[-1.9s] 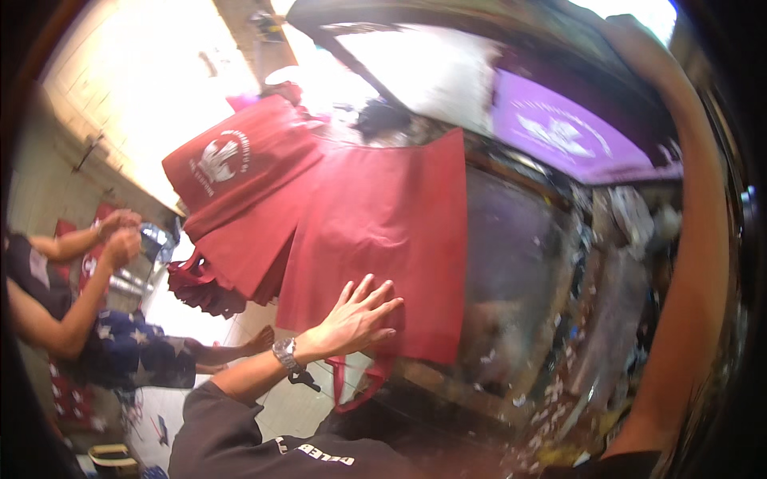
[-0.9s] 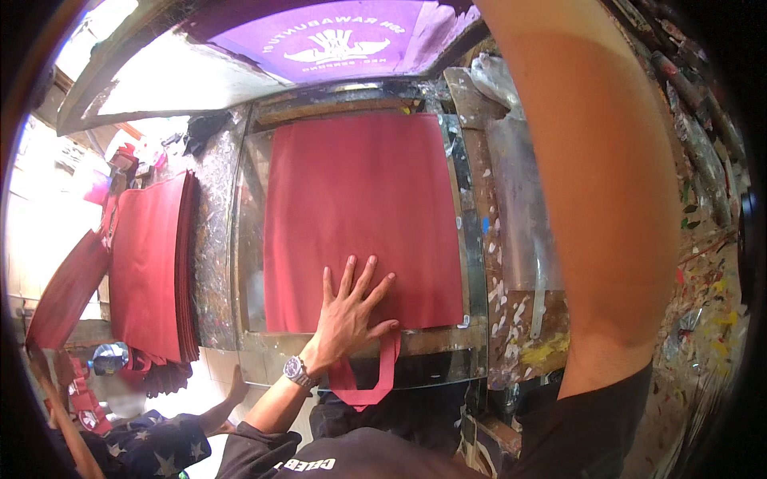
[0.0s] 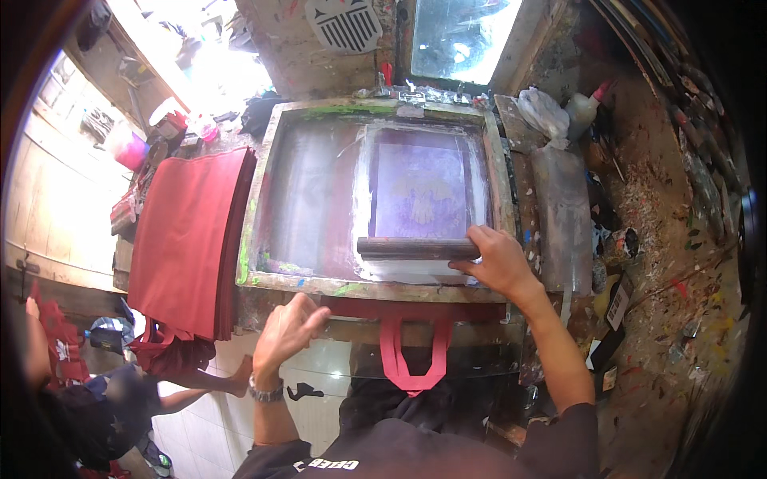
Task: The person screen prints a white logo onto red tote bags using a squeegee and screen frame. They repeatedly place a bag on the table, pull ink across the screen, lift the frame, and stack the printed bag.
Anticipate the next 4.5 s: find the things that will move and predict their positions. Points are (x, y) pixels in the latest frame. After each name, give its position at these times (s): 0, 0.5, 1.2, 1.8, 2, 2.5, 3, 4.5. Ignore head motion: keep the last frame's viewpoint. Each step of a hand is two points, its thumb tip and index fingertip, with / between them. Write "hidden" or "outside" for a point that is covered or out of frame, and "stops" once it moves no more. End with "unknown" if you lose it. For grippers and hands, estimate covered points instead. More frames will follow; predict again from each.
wooden screen printing frame: (378, 201) (378, 201) (378, 201) (378, 201) (378, 201) (378, 201) (380, 193) (349, 47)
dark squeegee: (419, 249) (412, 258) (417, 175) (423, 236) (421, 150) (429, 240) (418, 264) outside
red tote bag: (413, 311) (413, 311) (413, 311) (413, 311) (413, 311) (413, 311) (413, 311) (115, 273)
left hand: (330, 303)/(310, 302) (372, 249)/(366, 236) (383, 171)/(374, 158) (393, 239)/(375, 228) (390, 166)/(380, 150) (394, 247)/(380, 228) (309, 290)/(276, 257) (143, 304)/(148, 295)
right hand: (456, 260)/(473, 242) (435, 269)/(457, 259) (450, 183)/(461, 169) (456, 230)/(464, 217) (452, 164)/(463, 153) (467, 253)/(472, 237) (414, 286)/(432, 261) outside

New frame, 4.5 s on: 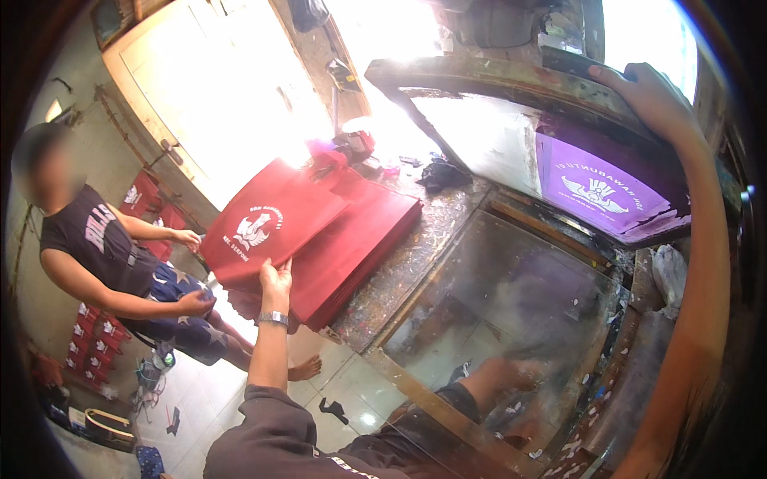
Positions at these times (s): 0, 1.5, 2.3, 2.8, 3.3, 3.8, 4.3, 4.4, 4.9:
wooden screen printing frame: (539, 156) hidden (544, 175) (510, 292) (502, 300) (504, 298) (498, 313) (501, 309) (520, 268)
dark squeegee: (593, 69) hidden (573, 97) (515, 338) (559, 275) (566, 251) (517, 354) (502, 386) (551, 319)
red tote bag: (354, 239) (533, 343) (523, 331) (478, 391) stops
left hand: (272, 255)/(280, 253) (511, 447)/(540, 413) (517, 436)/(543, 406) (397, 318)/(397, 326) (392, 330)/(394, 328) (395, 332)/(387, 345) (384, 334)/(377, 345) (387, 330)/(381, 342) (384, 268)/(390, 263)

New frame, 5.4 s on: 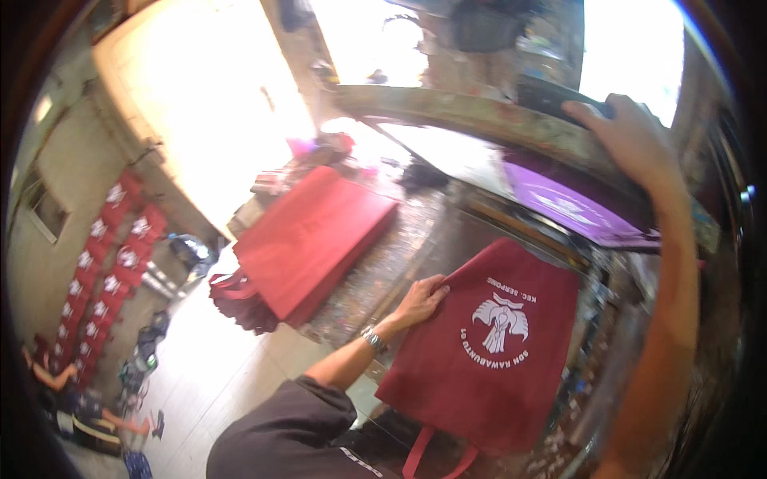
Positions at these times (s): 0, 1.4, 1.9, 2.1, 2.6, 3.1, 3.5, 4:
wooden screen printing frame: (515, 168) (516, 156) (521, 160) (523, 162) (528, 167) (514, 239) (475, 297) (471, 293)
dark squeegee: (575, 105) hidden hidden hidden hidden (547, 201) (487, 347) (534, 260)
red tote bag: (485, 347) (272, 226) stops
red tote bag: (314, 237) (407, 308) (492, 327) (496, 334) (504, 330) (451, 384) stops
left hand: (436, 286)/(438, 278) (405, 383)/(424, 359) (494, 419)/(518, 387) (495, 437)/(521, 407) (501, 437)/(528, 407) (435, 317)/(429, 276) (365, 330)/(364, 332) (362, 335)/(364, 339)
right hand: (563, 110)/(605, 118) (569, 75)/(611, 87) unknown

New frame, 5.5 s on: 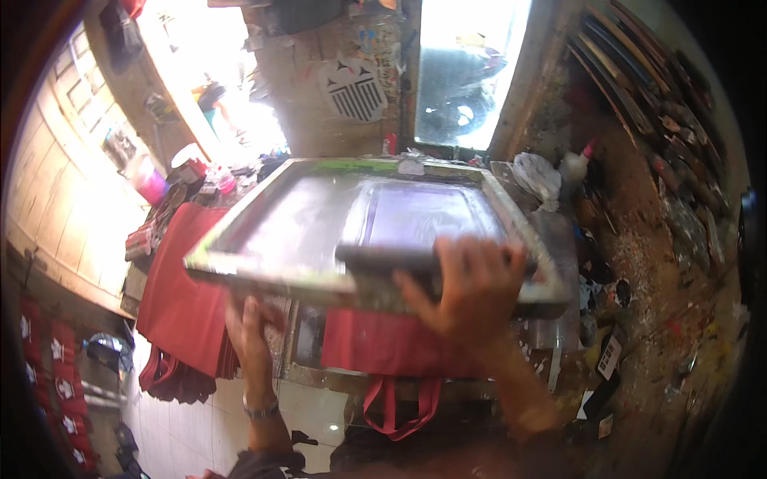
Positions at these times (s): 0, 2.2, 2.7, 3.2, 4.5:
wooden screen printing frame: (378, 228) (347, 121) (360, 125) (374, 130) (344, 269)
dark squeegee: (425, 257) (405, 25) hidden hidden (425, 311)
red tote bag: (186, 293) (265, 302) (403, 282) (412, 286) (391, 373)
left hand: (246, 297)/(242, 281) (323, 348)/(324, 334) (429, 348)/(432, 310) (458, 375)/(461, 334) (320, 345)/(312, 344)
right hand: (399, 274)/(436, 245) (408, 21)/(441, 16) unknown

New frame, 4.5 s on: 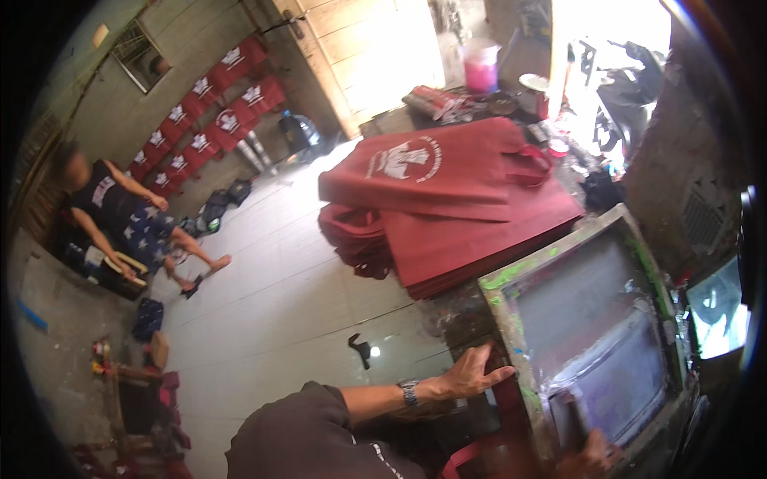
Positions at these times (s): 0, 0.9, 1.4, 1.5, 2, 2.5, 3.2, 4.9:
wooden screen printing frame: (593, 347) (580, 353) (597, 360) (608, 364) (713, 359) (722, 262) (712, 249) (715, 291)
dark squeegee: (572, 429) (655, 351) (554, 435) (566, 437) hidden hidden hidden hidden
red tote bag: (509, 425) (509, 425) (509, 425) (509, 425) (509, 425) (526, 260) (435, 178) (435, 178)
red tote bag: (473, 239) (473, 239) (473, 239) (473, 239) (473, 239) (473, 239) (511, 217) (591, 400)
left hand: (514, 371)/(501, 353) (481, 345)/(461, 345) (494, 337)/(478, 340) (496, 329)/(484, 333) (611, 303)/(622, 271) (440, 212)/(447, 209) (476, 257)/(470, 242) outside/(556, 475)
right hand: (579, 441)/(599, 429) (642, 349)/(656, 353) (546, 436)/(564, 436) (551, 432)/(574, 434) unknown

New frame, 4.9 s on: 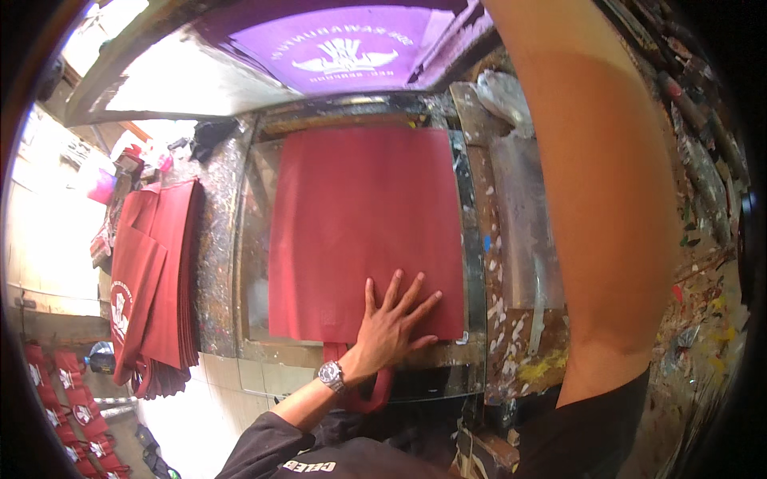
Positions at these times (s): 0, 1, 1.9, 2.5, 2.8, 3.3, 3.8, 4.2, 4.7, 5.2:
wooden screen printing frame: (282, 60) (325, 212) (323, 215) (326, 229) (327, 217) (298, 162) (296, 34) (338, 8) (320, 18) (303, 28)
dark squeegee: hidden (366, 267) (362, 270) (365, 244) (369, 296) (322, 134) outside hidden hidden hidden
red tote bag: (366, 234) (350, 341) (350, 341) (350, 341) (350, 341) (350, 341) (350, 237) (238, 233) (122, 284) (134, 281)
left hand: (436, 338)/(440, 294) (242, 309)/(247, 310) (240, 320)/(256, 333) (234, 331)/(247, 341) (231, 318)/(250, 321) (173, 233)/(176, 214) (258, 246)/(251, 237) (183, 256)/(167, 229) (155, 329)/(160, 320) (216, 277)/(203, 275)
right hand: outside (358, 284)/(369, 265) (366, 269)/(383, 263) (365, 243)/(368, 232) (374, 298)/(373, 289) (284, 159)/(355, 105) outside outside unknown

